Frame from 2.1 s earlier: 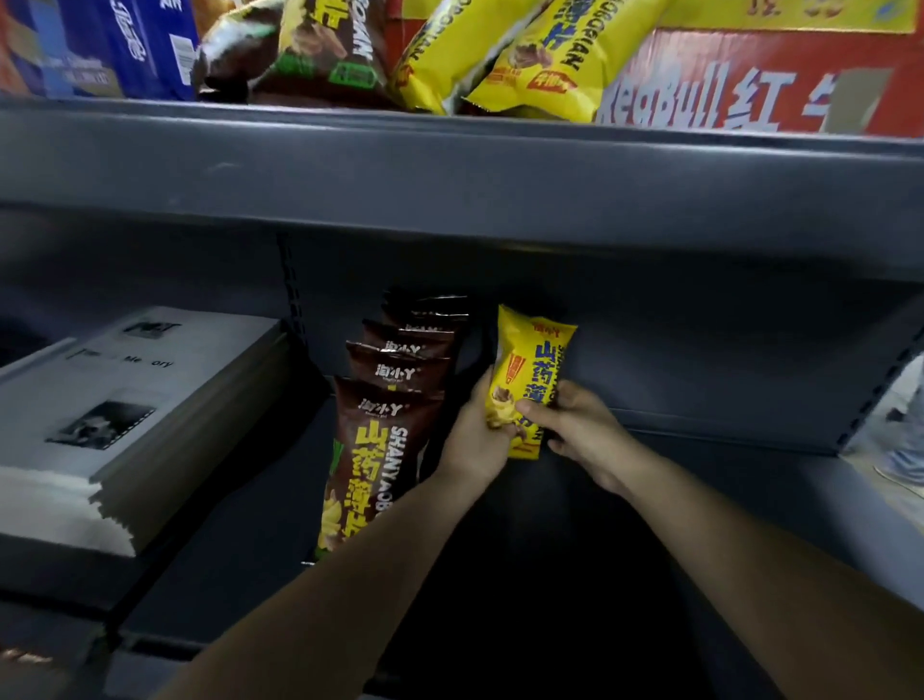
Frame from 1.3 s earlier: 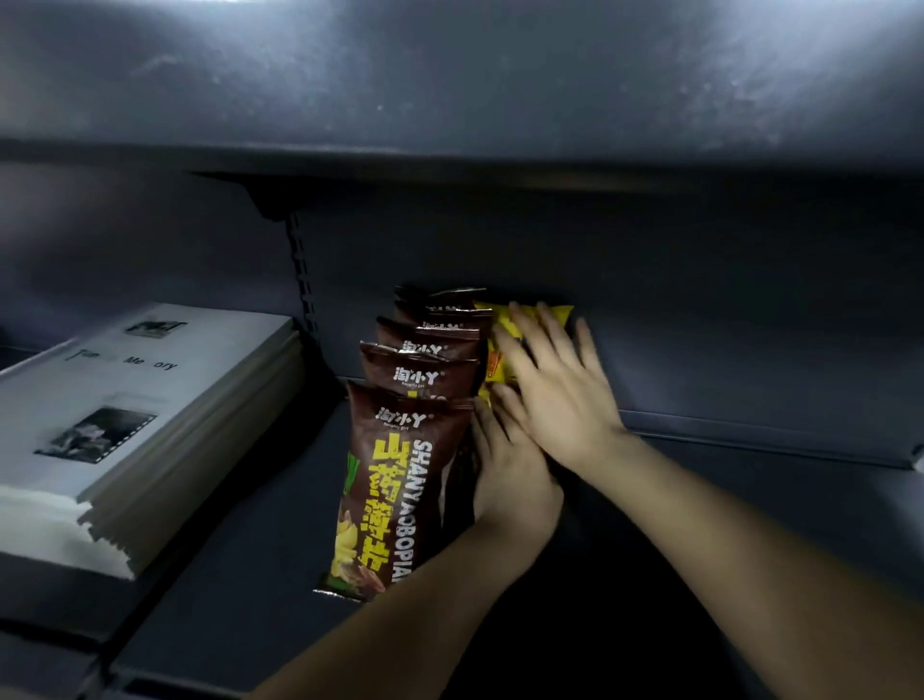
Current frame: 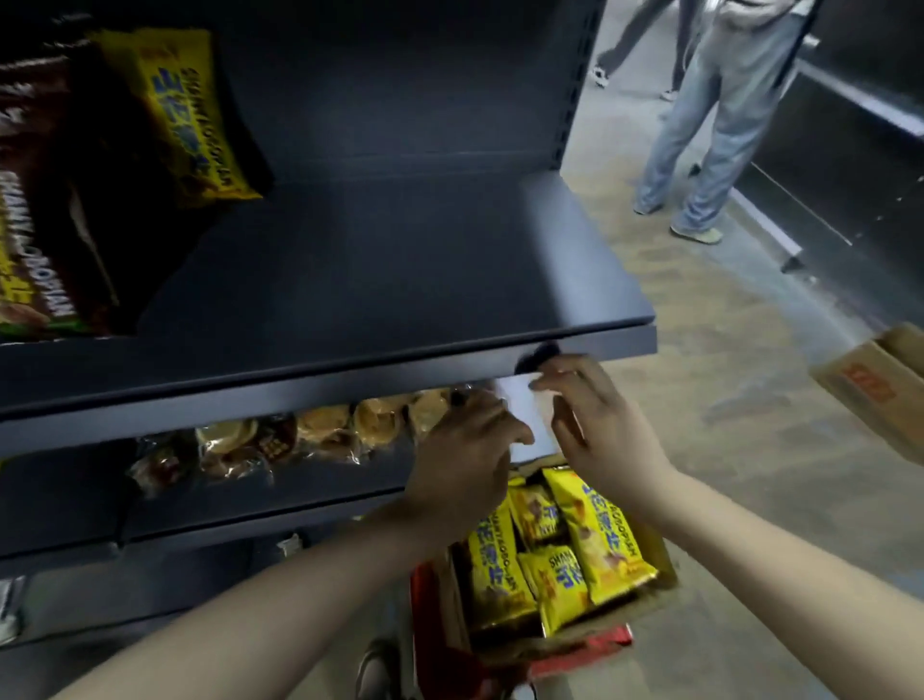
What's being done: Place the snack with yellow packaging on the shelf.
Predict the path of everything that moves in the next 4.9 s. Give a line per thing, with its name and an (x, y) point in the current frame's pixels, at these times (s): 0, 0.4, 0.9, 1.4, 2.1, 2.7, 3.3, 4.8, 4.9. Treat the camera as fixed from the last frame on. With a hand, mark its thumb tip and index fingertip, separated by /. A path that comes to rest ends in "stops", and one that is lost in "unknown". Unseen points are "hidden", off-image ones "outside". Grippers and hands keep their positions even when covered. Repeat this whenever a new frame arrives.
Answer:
yellow snack bag: (599, 534) (599, 534) (603, 505) (606, 505) (754, 489) (644, 364) (291, 231) (180, 148) (173, 140)
yellow snack bag: (495, 563) (495, 563) (494, 546) (500, 531) (680, 496) (621, 375) (152, 241) outside outside
left hand: (496, 442)/(525, 443) (498, 572)/(485, 549) (523, 541)/(466, 542) (514, 524)/(482, 516) (650, 430)/(602, 370) (700, 333)/(581, 183) (191, 149)/(138, 74) outside outside
right hand: (556, 405)/(530, 383) (594, 509)/(591, 491) (565, 525)/(607, 481) (582, 521)/(609, 481) (719, 452)/(641, 435) (612, 286)/(563, 259) (257, 187)/(288, 172) (160, 222)/(127, 129) (135, 188)/(128, 107)

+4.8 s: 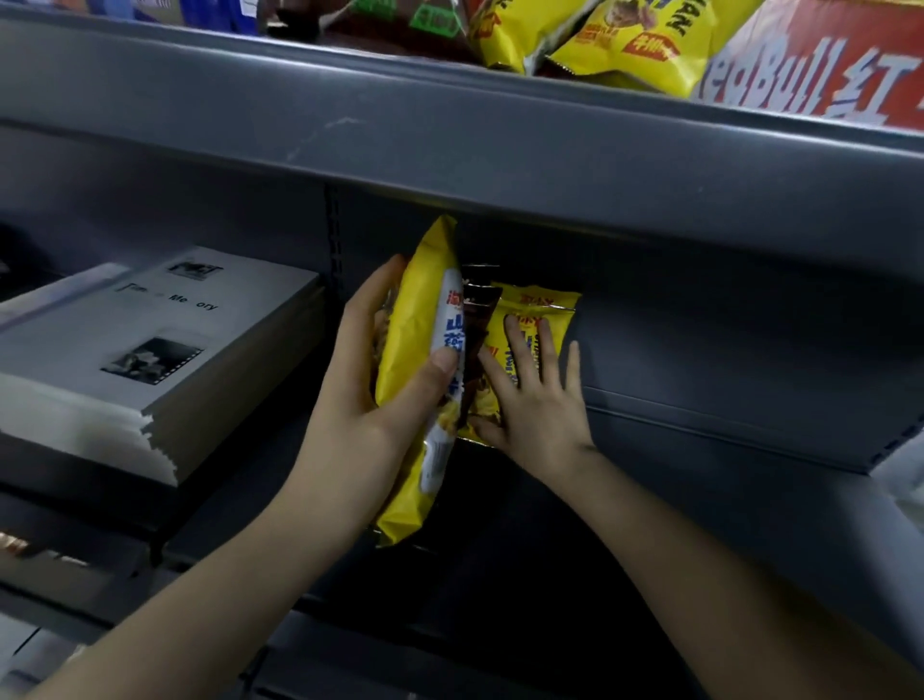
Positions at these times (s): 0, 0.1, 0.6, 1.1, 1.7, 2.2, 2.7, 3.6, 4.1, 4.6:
yellow snack bag: (517, 368) (524, 367) (537, 321) (537, 321) (537, 321) (537, 321) (537, 321) (537, 321) hidden hidden
yellow snack bag: (420, 378) (458, 397) (583, 398) (521, 383) (527, 393) (505, 401) (506, 398) (501, 405) stops
brown snack bag: (406, 441) (406, 441) (406, 441) (406, 441) (406, 441) (406, 420) (401, 417) (416, 500) hidden hidden
left hand: (455, 352)/(417, 253) (504, 372)/(454, 257) (599, 439)/(561, 346) (543, 487)/(486, 396) (534, 492)/(510, 418) (446, 474)/(388, 374) (448, 472)/(387, 377) (553, 574)/(547, 480) outside outside
right hand: (473, 422)/(486, 345) (482, 401)/(503, 336) (581, 392)/(557, 387) (519, 372)/(563, 353) (522, 413)/(591, 335) (488, 449)/(523, 347) (489, 441)/(578, 396) (691, 628)/(659, 610) outside outside

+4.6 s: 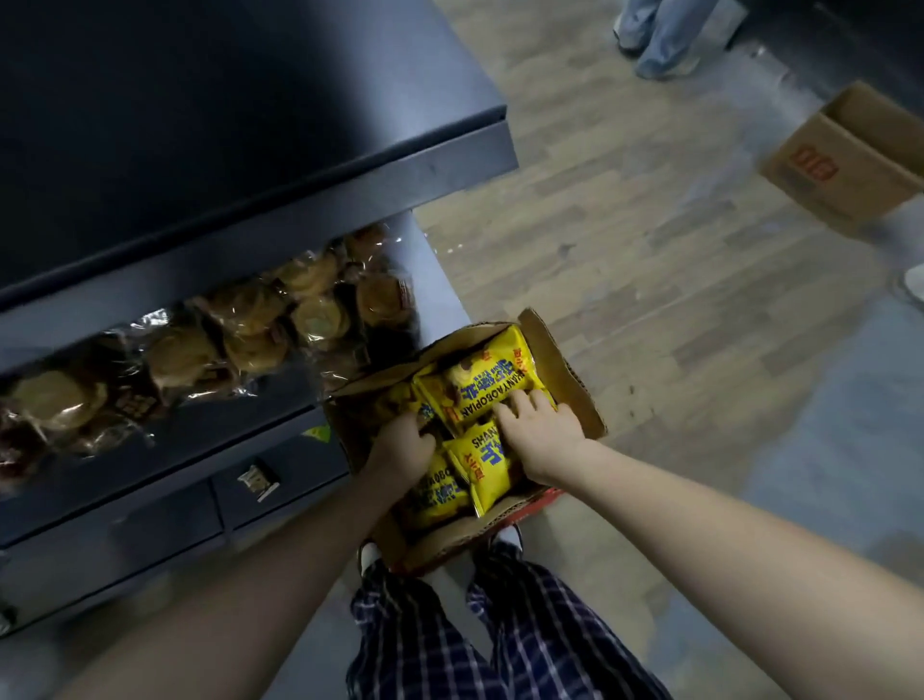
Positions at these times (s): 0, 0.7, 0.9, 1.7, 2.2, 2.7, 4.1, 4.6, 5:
yellow snack bag: (484, 378) (484, 378) (484, 378) (442, 421) (454, 408) (459, 407) outside outside outside
yellow snack bag: (491, 459) (504, 441) (512, 438) (499, 404) (512, 396) (523, 385) outside outside outside
left hand: (427, 433)/(422, 427) (426, 415)/(429, 407) (424, 400)/(434, 400) (480, 461)/(454, 390) (446, 450)/(437, 375) (473, 411)/(474, 358) unknown
right hand: (531, 453)/(503, 404) (494, 443)/(503, 423) (503, 440)/(499, 408) (482, 423)/(525, 360) (503, 417)/(536, 356) (509, 346)/(497, 335) outside outside outside

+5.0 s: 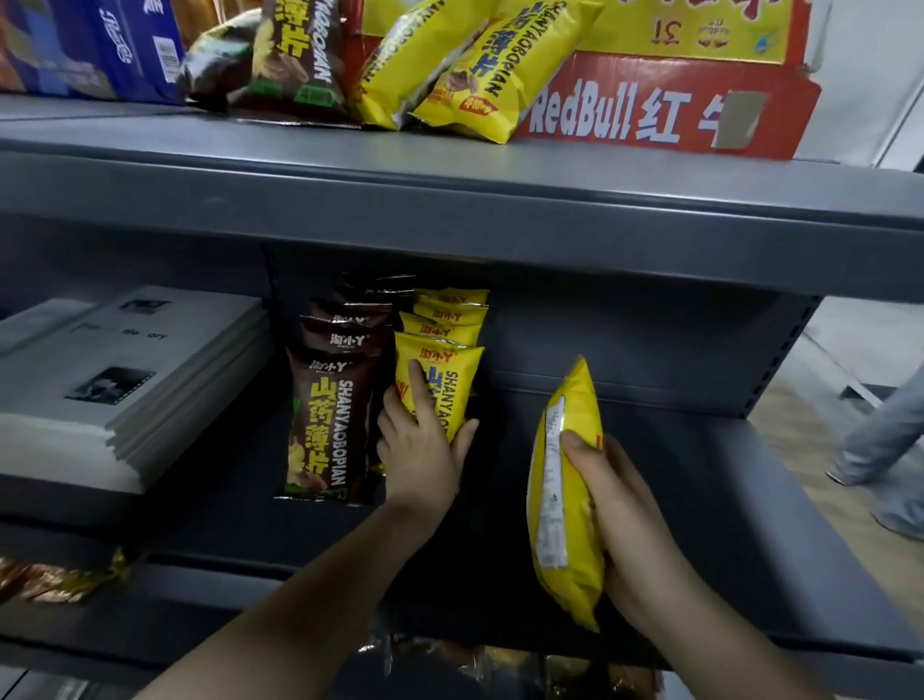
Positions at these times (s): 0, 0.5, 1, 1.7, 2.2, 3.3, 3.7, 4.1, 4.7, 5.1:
yellow snack bag: (433, 393) (433, 349) (433, 349) (433, 349) (433, 349) (433, 349) (433, 349) (433, 349) hidden hidden
yellow snack bag: (567, 494) (425, 439) (417, 415) (419, 422) (420, 419) (410, 427) (410, 439) stops
left hand: (474, 421)/(409, 367) (371, 454)/(365, 395) (363, 467)/(295, 375) (348, 362)/(305, 322) (350, 362)/(304, 322) (359, 439)/(338, 379) (438, 515)/(446, 467) outside outside outside
right hand: (563, 437)/(561, 422) (398, 416)/(467, 351) (375, 395)/(455, 361) (378, 447)/(389, 389) (374, 440)/(383, 389) (384, 477)/(402, 390) (482, 530)/(481, 486) outside outside outside

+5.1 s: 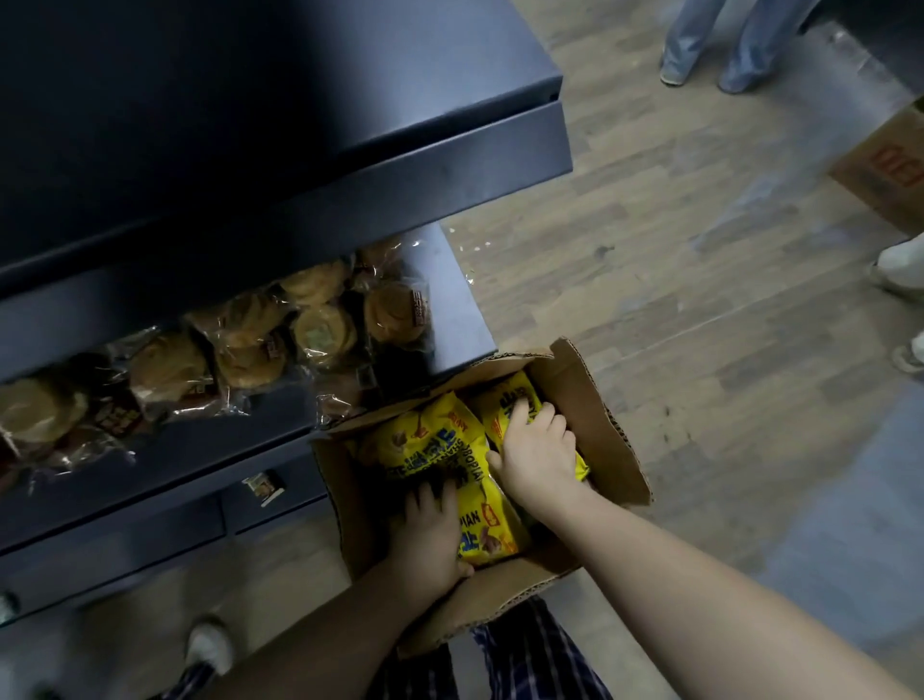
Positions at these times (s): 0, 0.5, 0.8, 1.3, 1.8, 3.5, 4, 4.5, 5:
yellow snack bag: (523, 419) (528, 440) (549, 475) (598, 537) (592, 550) outside outside outside outside
yellow snack bag: (476, 520) (466, 484) (465, 490) (535, 509) (484, 469) hidden hidden hidden hidden
left hand: (470, 562)/(447, 471) (482, 518)/(451, 471) (467, 446)/(468, 453) (524, 506)/(465, 486) (521, 505)/(479, 382) unknown
right hand: (488, 450)/(526, 396) (512, 450)/(551, 410) (528, 483)/(518, 449) (549, 450)/(488, 474) (545, 441)/(516, 444) outside outside outside outside

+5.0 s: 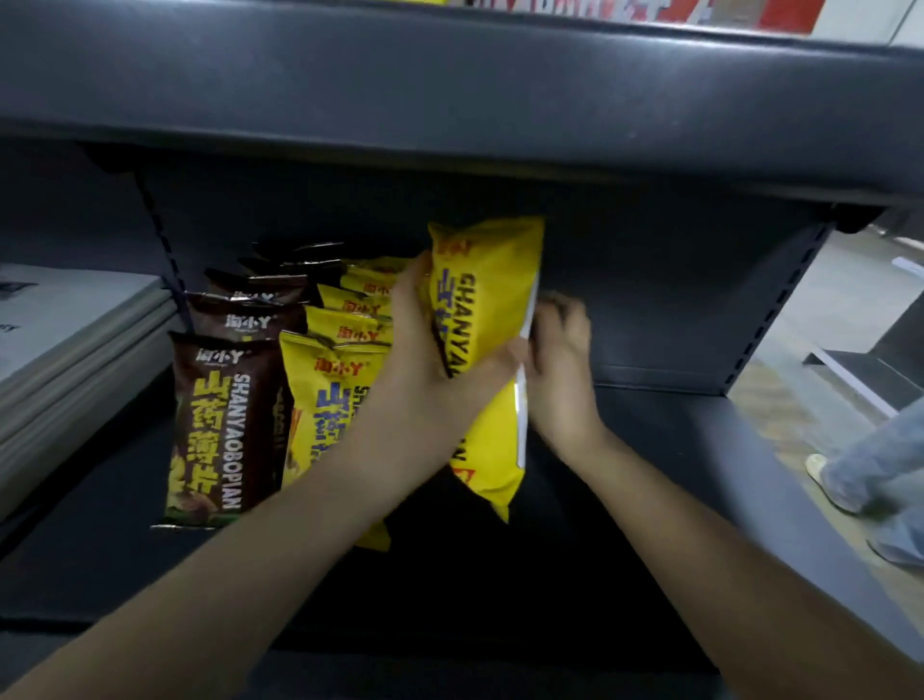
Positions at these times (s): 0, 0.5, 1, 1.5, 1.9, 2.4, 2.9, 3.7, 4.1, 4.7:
yellow snack bag: (332, 419) (332, 419) (332, 419) (332, 419) (332, 419) (332, 419) (355, 409) (370, 440) (370, 440) (360, 432)
yellow snack bag: (473, 307) (475, 277) stops
yellow snack bag: (484, 361) (477, 353) (475, 352) (471, 349) (472, 344) (464, 354) (464, 354) (465, 352) (442, 352) (442, 352)
brown snack bag: (221, 430) (221, 430) (221, 430) (221, 430) (221, 430) (221, 430) (221, 430) (251, 441) (251, 442) (237, 418)
left hand: (526, 342)/(441, 255) (504, 347)/(427, 305) (496, 405)/(428, 341) (491, 402)/(424, 341) (485, 410)/(427, 329) (381, 456)/(317, 387) (369, 440)/(323, 402) (200, 319)/(263, 341) (196, 384)/(162, 346) (275, 450)/(181, 364)
right hand: (527, 326)/(521, 302) (504, 373)/(501, 353) (479, 340)/(475, 352) (449, 353)/(484, 334) (450, 348)/(483, 335) (389, 419)/(410, 378) (335, 407)/(392, 353) (443, 336)/(468, 324) (423, 382)/(498, 338) (291, 487)/(405, 375)

